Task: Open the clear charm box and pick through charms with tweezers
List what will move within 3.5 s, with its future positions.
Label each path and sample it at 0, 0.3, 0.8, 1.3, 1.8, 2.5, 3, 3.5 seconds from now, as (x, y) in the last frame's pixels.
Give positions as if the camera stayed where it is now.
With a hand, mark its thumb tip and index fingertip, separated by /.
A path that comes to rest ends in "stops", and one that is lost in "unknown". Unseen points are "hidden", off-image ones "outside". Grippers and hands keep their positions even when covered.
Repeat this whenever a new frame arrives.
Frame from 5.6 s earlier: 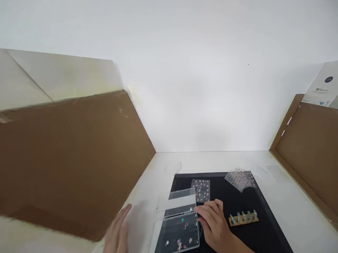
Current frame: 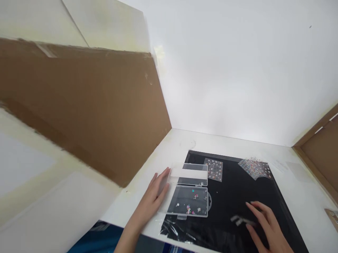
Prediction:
clear plastic charm box: (187, 189) (187, 187) (188, 182) (187, 180) (203, 194) (225, 198) (226, 204) (222, 189)
curved metal tweezers: (245, 221) (231, 178) (226, 188) (225, 186) (223, 180) (227, 187) (226, 178) (231, 173)
left hand: (166, 182)/(168, 170) (166, 181)/(166, 167) (162, 188)/(166, 172) (164, 192)/(168, 173) (185, 206)/(188, 182) (216, 179)/(214, 170) (211, 176)/(216, 171) (208, 166)/(214, 164)
right hand: (249, 218)/(242, 199) (235, 182)/(226, 172) (238, 184)/(223, 179) (238, 183)/(226, 181) (237, 179)/(225, 171) (245, 185)/(227, 181) (247, 180)/(231, 174) (243, 180)/(233, 168)

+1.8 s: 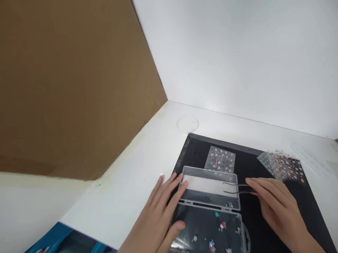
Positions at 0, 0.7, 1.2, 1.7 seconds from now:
clear plastic charm box: (209, 211) (243, 225) (241, 227) (240, 213)
curved metal tweezers: (240, 188) (243, 195) (243, 183) (257, 184)
left hand: (180, 215)/(186, 183) (230, 187)/(226, 168) (220, 176)/(227, 168) (218, 165)/(227, 163)
right hand: (261, 189)/(247, 179) (272, 198)/(245, 189) (276, 192)/(252, 181) (274, 194)/(268, 183)

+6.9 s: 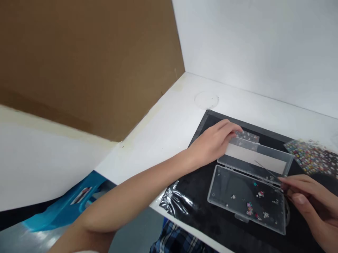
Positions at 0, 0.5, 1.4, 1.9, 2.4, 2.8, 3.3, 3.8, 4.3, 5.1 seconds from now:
clear plastic charm box: (251, 183) (258, 180) (254, 175) (253, 174) stops
curved metal tweezers: (275, 178) (286, 186) (245, 197) (245, 198) (242, 200) (243, 196) (242, 200) (246, 194) (242, 198) (256, 176)
right hand: (285, 189)/(278, 184) (301, 189)/(292, 177) (273, 197)/(250, 192) (276, 200)/(251, 194) (272, 200)/(249, 194) (274, 201)/(249, 192) (273, 200)/(249, 194) (276, 199)/(253, 194) (274, 201)/(251, 196) (279, 185)/(267, 177)

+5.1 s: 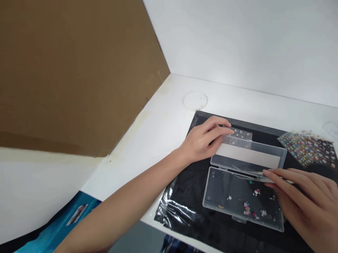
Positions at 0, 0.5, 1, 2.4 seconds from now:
curved metal tweezers: (252, 176) (249, 197) hidden (253, 183)
right hand: (276, 183)/(263, 176) (272, 194)/(254, 195) unknown

